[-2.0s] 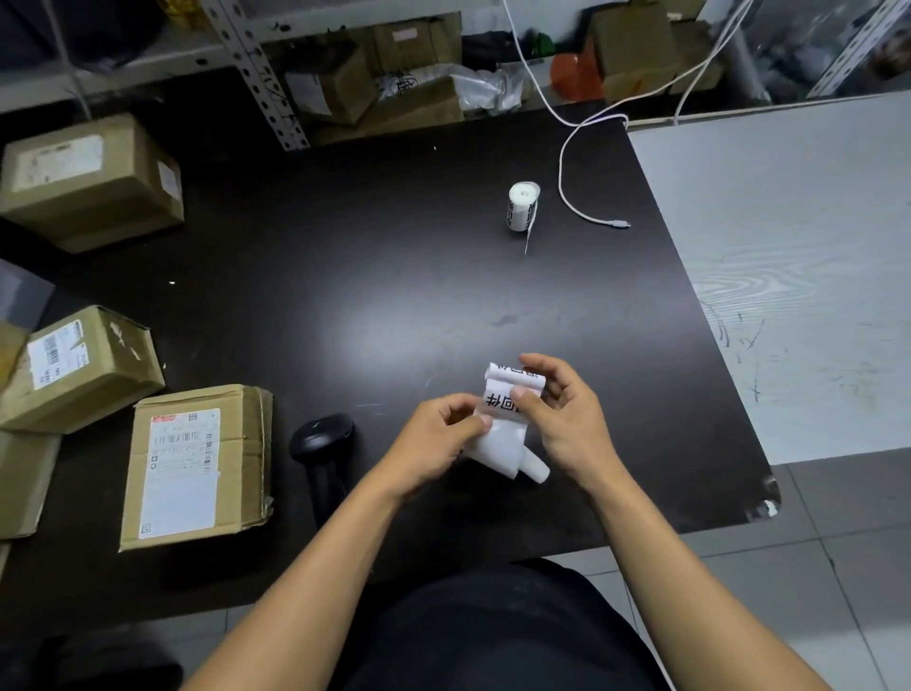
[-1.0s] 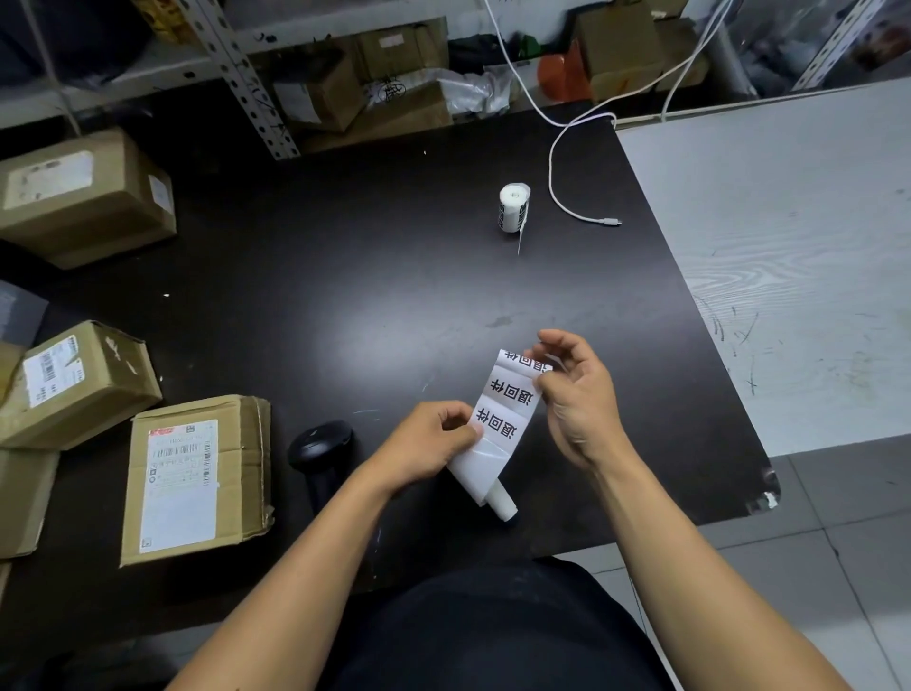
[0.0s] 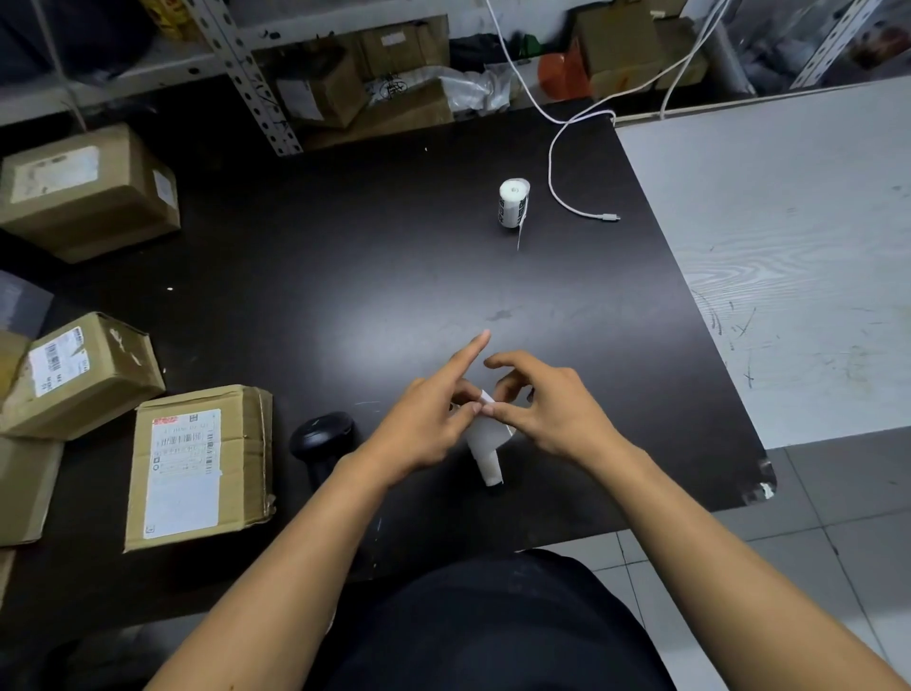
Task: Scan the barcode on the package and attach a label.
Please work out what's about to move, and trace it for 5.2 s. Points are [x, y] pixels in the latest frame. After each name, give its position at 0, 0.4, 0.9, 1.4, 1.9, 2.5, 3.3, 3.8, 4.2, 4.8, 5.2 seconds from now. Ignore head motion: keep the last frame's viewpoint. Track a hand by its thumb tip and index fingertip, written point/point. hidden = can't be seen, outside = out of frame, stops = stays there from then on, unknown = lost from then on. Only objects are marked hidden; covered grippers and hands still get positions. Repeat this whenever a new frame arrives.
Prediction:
white label strip roll: [487, 442] [496, 432] [476, 441] [470, 451] stops
flat cardboard box with long shipping label: [199, 466] [199, 466] [199, 466] [199, 466] [199, 466] [199, 466] [199, 466] [199, 466] [199, 466] [177, 488] outside
white return sticker: [487, 400] [497, 392] [580, 355] [454, 378] [236, 433] [180, 525] [190, 523] [202, 506] [205, 509] [199, 535] outside
left hand: [484, 401]/[486, 324] [488, 400]/[489, 323] [458, 398]/[445, 329] [409, 389]/[383, 331] [201, 428]/[166, 380] [153, 515]/[115, 478] [166, 523]/[125, 465] [174, 495]/[154, 438] [168, 518]/[125, 455] [161, 557]/[117, 480] outside
right hand: [481, 406]/[481, 364] [504, 390]/[500, 360] [581, 334]/[590, 295] [448, 368]/[435, 306] [254, 380]/[275, 361] [181, 520]/[188, 481] [194, 520]/[205, 485] [198, 498]/[209, 463] [222, 492]/[248, 442] [171, 558]/[182, 468] outside/[59, 674]

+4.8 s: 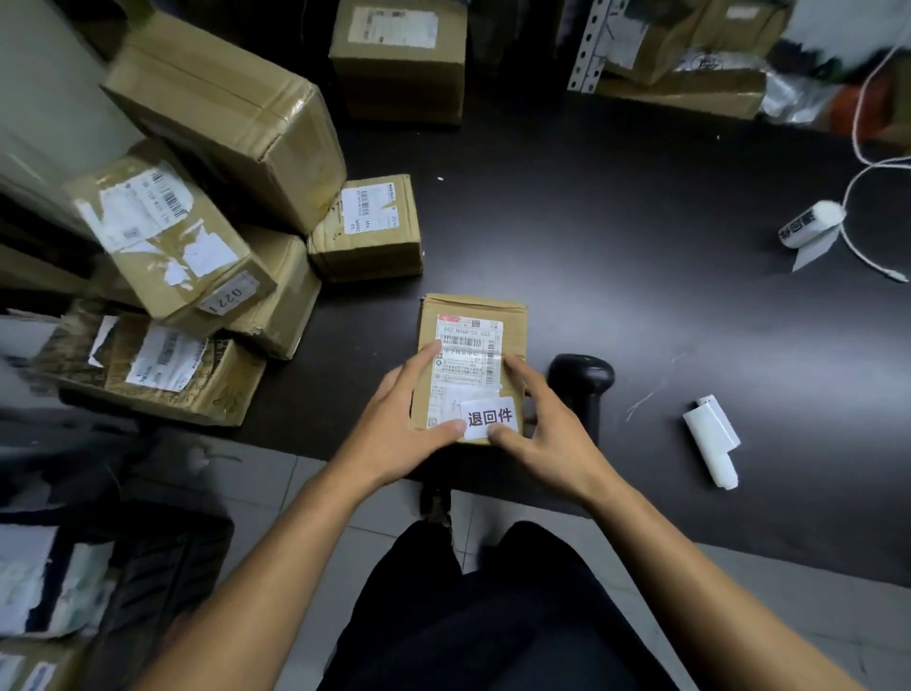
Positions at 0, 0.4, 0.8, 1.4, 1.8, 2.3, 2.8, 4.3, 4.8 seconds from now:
flat cardboard box with long shipping label: [471, 368] [394, 515] outside outside outside outside outside outside outside
white return sticker: [490, 417] [437, 570] outside outside outside outside outside outside outside
left hand: [460, 424]/[437, 339] [411, 600]/[329, 515] outside outside outside outside outside outside outside
right hand: [488, 429]/[502, 352] [462, 549]/[420, 491] outside outside outside outside outside outside outside

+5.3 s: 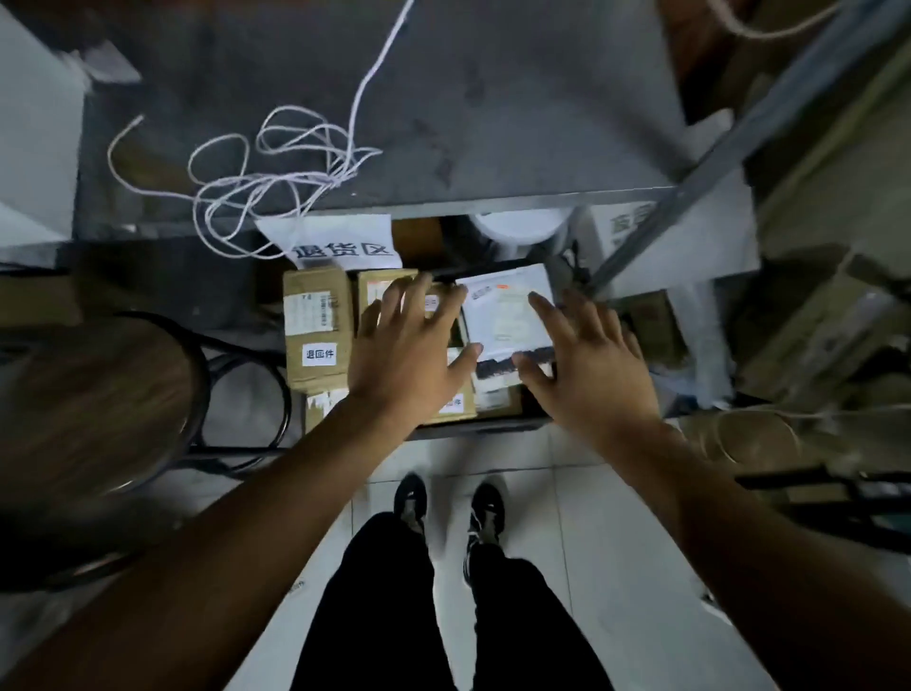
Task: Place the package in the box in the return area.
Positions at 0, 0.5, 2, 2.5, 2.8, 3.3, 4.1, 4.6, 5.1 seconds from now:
white return sticker: [400, 359] [396, 484] hidden hidden hidden hidden hidden hidden hidden
left hand: [478, 341]/[457, 278] outside/[895, 585] unknown
right hand: [521, 353]/[539, 295] outside unknown

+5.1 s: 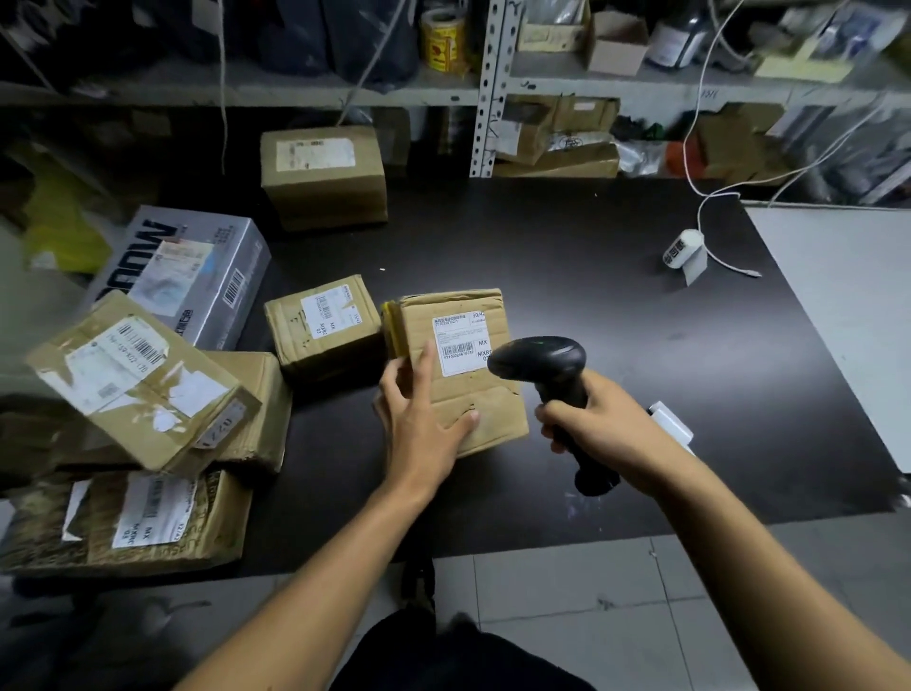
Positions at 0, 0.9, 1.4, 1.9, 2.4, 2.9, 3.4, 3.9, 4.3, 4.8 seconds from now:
white label strip roll: [672, 425] [672, 425] [672, 425] [672, 425] [672, 425] [672, 425] [667, 427] [651, 437] [660, 428] [665, 419]
taped cardboard box with square barcode label: [455, 370] [460, 370] [459, 369] [457, 371] [484, 414] [485, 416] [474, 417] stops
black handheld barcode scanner: [552, 385] [597, 394] [599, 395] [597, 399] [584, 420] [569, 423] [599, 408] stops
left hand: [475, 410]/[426, 338] [482, 410]/[427, 340] [479, 410]/[427, 339] [479, 411]/[424, 341] [486, 448]/[447, 372] [493, 447]/[450, 369] [626, 420]/[627, 355] [687, 408]/[660, 373] [677, 427]/[698, 371] [690, 402]/[678, 346]
right hand: [542, 411]/[544, 407] [588, 424]/[587, 418] [592, 430]/[591, 424] [589, 431]/[593, 433] [575, 437]/[581, 420] [555, 436]/[575, 428] [678, 430]/[685, 429] [705, 436]/[707, 427] [721, 416]/[723, 402] [717, 414]/[732, 377]

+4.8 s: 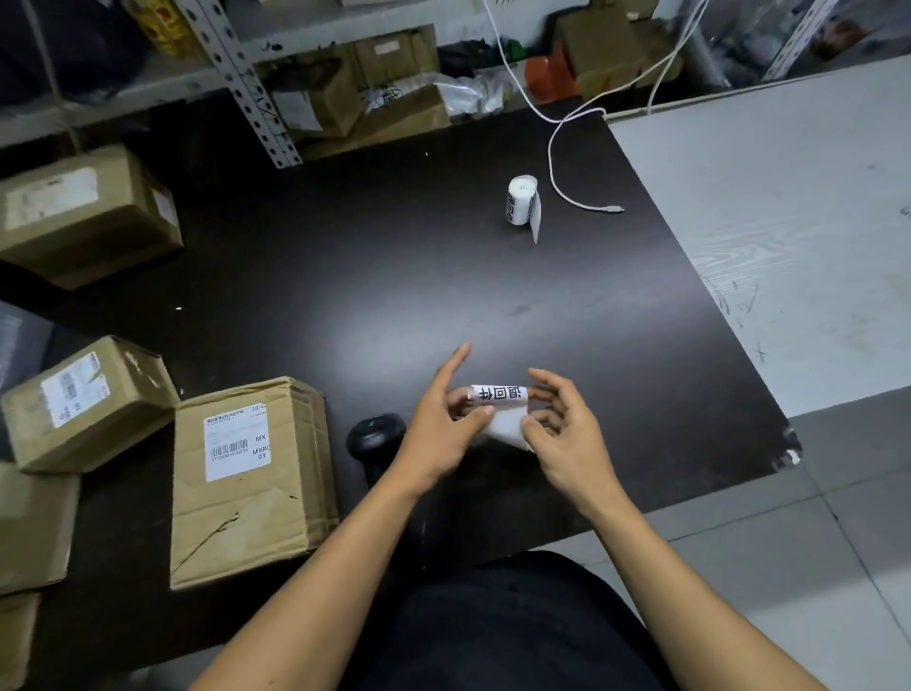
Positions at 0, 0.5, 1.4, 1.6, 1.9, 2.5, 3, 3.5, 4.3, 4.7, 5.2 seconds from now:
white label strip roll: [503, 419] [510, 443] [502, 424] [510, 434] [514, 447] [518, 439] [525, 443] [527, 426] [502, 458] stops
white return sticker: [498, 393] [505, 418] [499, 398] [501, 404] [511, 416] [513, 406] [520, 407] [553, 388] [547, 380] [364, 425] [235, 510]
left hand: [490, 410]/[470, 344] [484, 435]/[483, 350] [504, 409]/[484, 341] [502, 413]/[488, 336] [510, 422]/[517, 339] [514, 407]/[514, 325] [522, 409]/[519, 326] [516, 407]/[508, 331] [499, 340]/[513, 327] [340, 418]/[309, 364] [218, 497]/[189, 432]
right hand: [523, 419]/[526, 374] [526, 402]/[536, 370] [505, 415]/[507, 381] [500, 418]/[500, 383] [502, 421]/[495, 376] [512, 409]/[503, 377] [510, 416]/[508, 374] [568, 374]/[569, 348] [552, 362]/[545, 331] [384, 404]/[384, 372] [244, 494]/[243, 464]

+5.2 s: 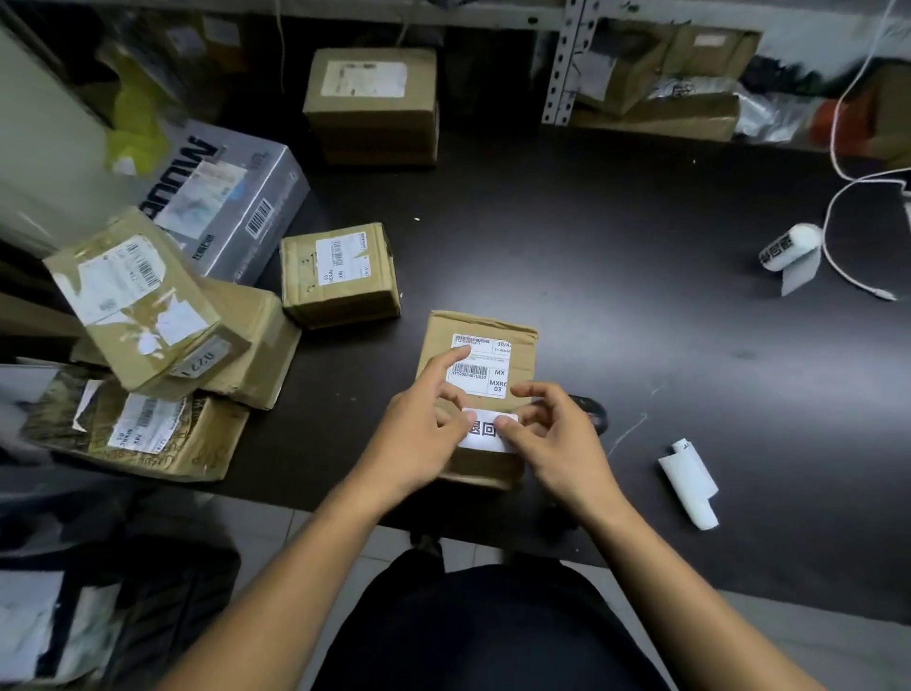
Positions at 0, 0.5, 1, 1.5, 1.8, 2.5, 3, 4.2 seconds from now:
taped cardboard box with square barcode label: [477, 398] [477, 398] [479, 399] [459, 405] [406, 442] outside outside outside
white return sticker: [487, 429] [483, 424] [486, 427] [460, 441] [422, 483] outside outside outside
left hand: [473, 410]/[473, 345] [477, 411]/[474, 339] [458, 425]/[436, 345] [430, 444]/[411, 351] [387, 501]/[340, 418] outside outside outside
right hand: [495, 419]/[507, 393] [489, 418]/[508, 383] [494, 431]/[521, 364] [474, 442]/[507, 367] [445, 478]/[450, 398] outside outside outside

